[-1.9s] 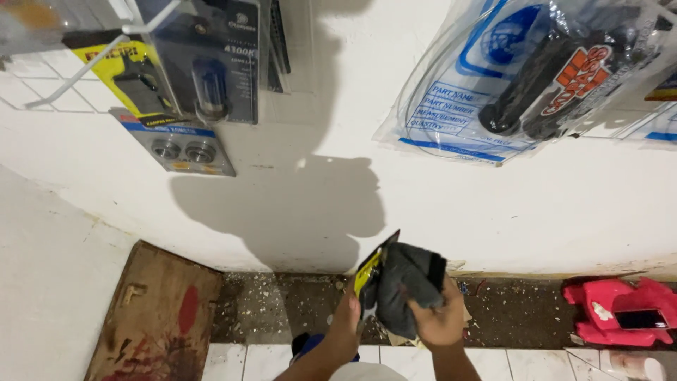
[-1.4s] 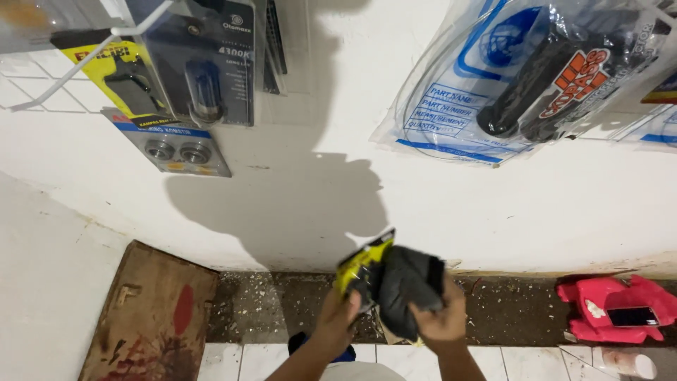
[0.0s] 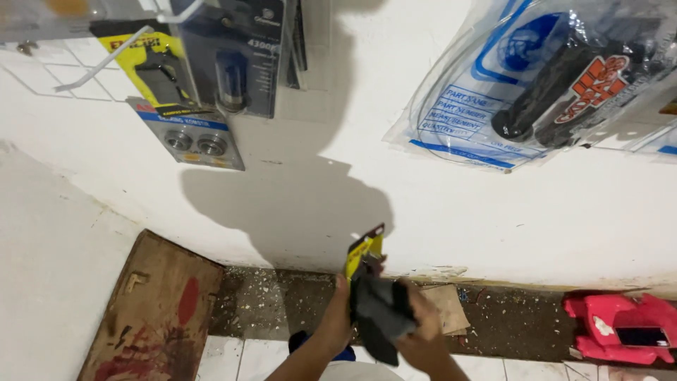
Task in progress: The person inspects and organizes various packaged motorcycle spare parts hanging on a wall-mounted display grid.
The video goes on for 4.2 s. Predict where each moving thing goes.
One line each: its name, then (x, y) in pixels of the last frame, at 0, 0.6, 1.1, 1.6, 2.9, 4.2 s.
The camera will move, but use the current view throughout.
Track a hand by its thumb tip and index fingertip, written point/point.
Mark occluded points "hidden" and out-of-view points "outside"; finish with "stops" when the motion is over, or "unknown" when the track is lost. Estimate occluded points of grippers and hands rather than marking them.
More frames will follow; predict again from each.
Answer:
yellow brake pad package: (364, 262) (367, 262) (374, 264) (369, 278) (376, 278) (390, 278)
dark gray cloth: (382, 315) (383, 320) (389, 313) (408, 299) (409, 294) (413, 296)
left hand: (335, 275)/(375, 264) (338, 282)/(367, 287) (353, 287)/(371, 287) (344, 295)/(357, 286) (355, 286)/(384, 260) (374, 293)/(398, 261)
right hand: (373, 314)/(376, 300) (374, 321)/(379, 303) (385, 324)/(412, 288) (405, 304)/(410, 287) (403, 293)/(442, 268) (406, 294)/(420, 273)

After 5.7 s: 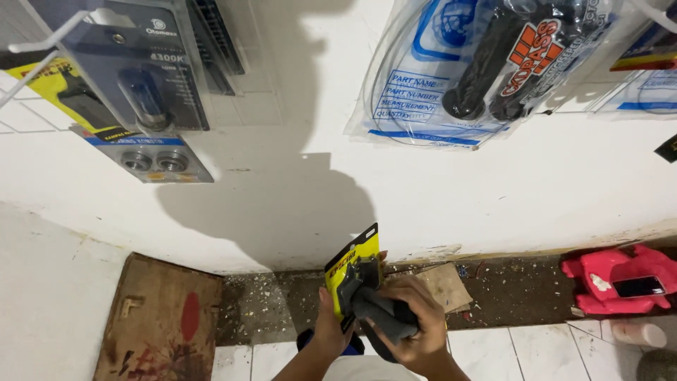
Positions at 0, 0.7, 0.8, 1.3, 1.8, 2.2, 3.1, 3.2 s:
dark gray cloth: (384, 317) (382, 320) (382, 322) (377, 329) (381, 325) (366, 322) (395, 291) (387, 301)
left hand: (319, 288)/(354, 279) (326, 303)/(344, 266) (327, 305)/(352, 261) (325, 309)/(356, 263) (334, 314)/(362, 264) (341, 330)/(349, 301) (329, 296)/(346, 284) (308, 290)/(331, 282)
right hand: (368, 320)/(379, 299) (368, 321)/(377, 302) (369, 320)/(378, 300) (366, 324)/(377, 299) (366, 319)/(379, 293) (349, 320)/(364, 302) (380, 295)/(392, 272) (374, 301)/(385, 278)

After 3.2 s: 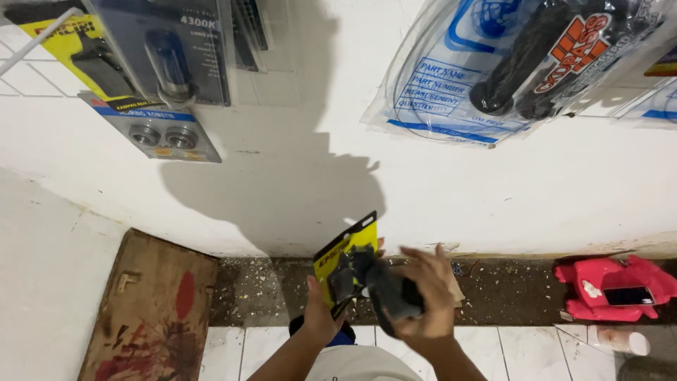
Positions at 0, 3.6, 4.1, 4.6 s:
yellow brake pad package: (347, 267) hidden hidden (179, 183)
yellow brake pad package: (88, 58) (111, 109) outside outside
left hand: (307, 278)/(330, 271) (177, 155)/(177, 152) (87, 224)/(86, 176) outside/(14, 249)

